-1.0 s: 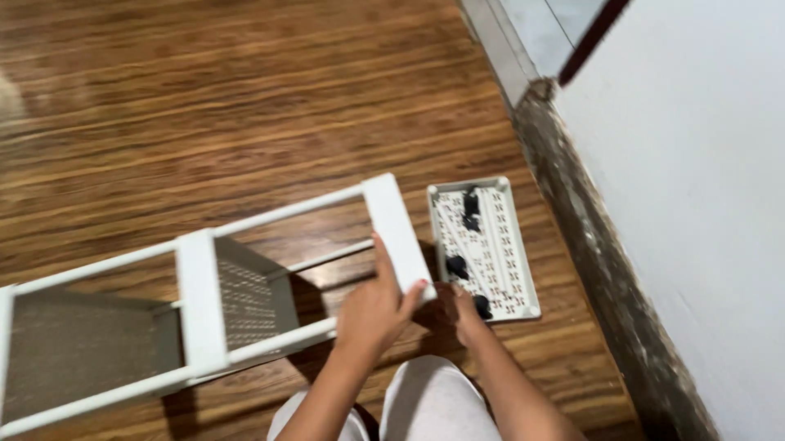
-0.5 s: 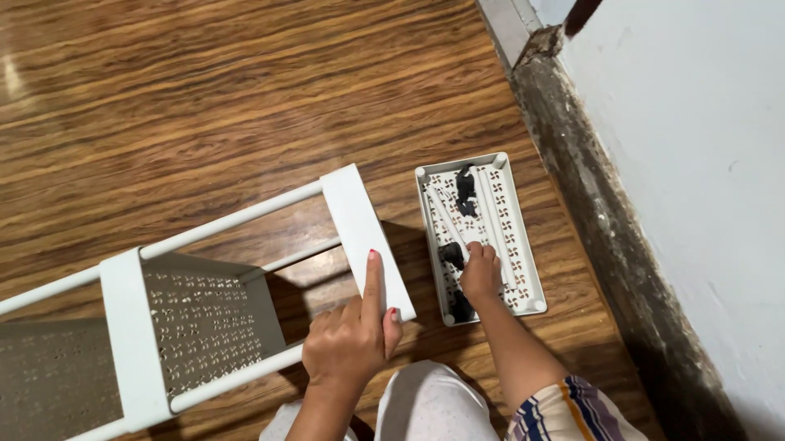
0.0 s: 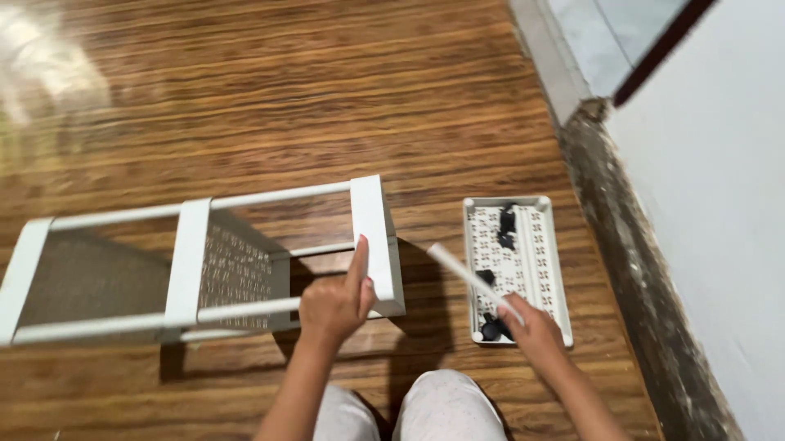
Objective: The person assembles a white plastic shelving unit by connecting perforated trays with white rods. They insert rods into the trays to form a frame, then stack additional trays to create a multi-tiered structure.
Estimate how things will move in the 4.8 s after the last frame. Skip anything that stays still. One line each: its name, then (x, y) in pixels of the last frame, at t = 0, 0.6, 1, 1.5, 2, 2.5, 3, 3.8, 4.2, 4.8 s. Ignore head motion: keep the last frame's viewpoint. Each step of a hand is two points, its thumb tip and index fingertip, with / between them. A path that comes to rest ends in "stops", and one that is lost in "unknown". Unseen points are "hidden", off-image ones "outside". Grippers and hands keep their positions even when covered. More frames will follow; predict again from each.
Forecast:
white plastic shelving unit: (215, 269) (154, 292) (154, 297) (142, 286) (145, 284) (147, 288) (147, 282) (141, 288) (148, 277) (148, 276)
white plastic rod: (476, 283) (394, 351) (388, 337) (395, 309) (417, 306) (423, 305) (421, 298) (413, 296) (426, 295) (419, 295)
left hand: (365, 275)/(358, 237) (308, 275)/(304, 282) (311, 277)/(309, 288) (312, 272)/(302, 296) (308, 271)/(307, 274) (310, 273)/(309, 279) (306, 270)/(297, 293) (307, 267)/(301, 289) (308, 262)/(306, 283) (310, 267)/(305, 278)
right hand: (500, 307)/(502, 299) (432, 330)/(416, 309) (425, 323)/(418, 304) (419, 308)/(422, 317) (361, 312)/(379, 306) (343, 312)/(366, 308) (549, 260)/(541, 283) (332, 311)/(349, 318) (349, 308)/(375, 301) (345, 300)/(379, 310)

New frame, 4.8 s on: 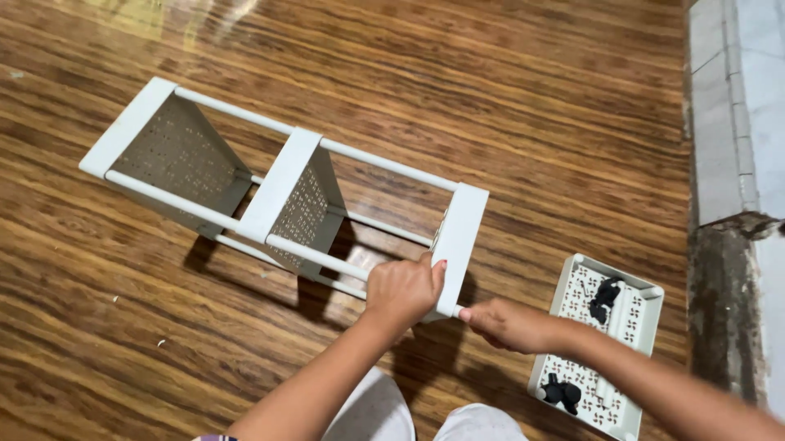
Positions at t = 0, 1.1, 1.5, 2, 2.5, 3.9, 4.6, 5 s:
white plastic shelving unit: (292, 202) (322, 225) (341, 228) (360, 228) (329, 223) (294, 219) stops
white plastic rod: (546, 344) (568, 399) stops
white plastic rod: (614, 331) (614, 331) (614, 331) (611, 345) (639, 313) (573, 293) (569, 274) (569, 280)
left hand: (442, 262)/(424, 269) (492, 309)/(468, 243) (497, 268)/(487, 217) (510, 269)/(502, 215) (504, 278)/(500, 207) (451, 298)/(443, 218) stops
right hand: (461, 310)/(487, 336) (555, 351)/(556, 371) (615, 355)/(610, 354) (578, 364)/(581, 366) (643, 352)/(627, 357) (562, 300)/(563, 330) (474, 245)/(488, 262) (474, 237)/(484, 268)

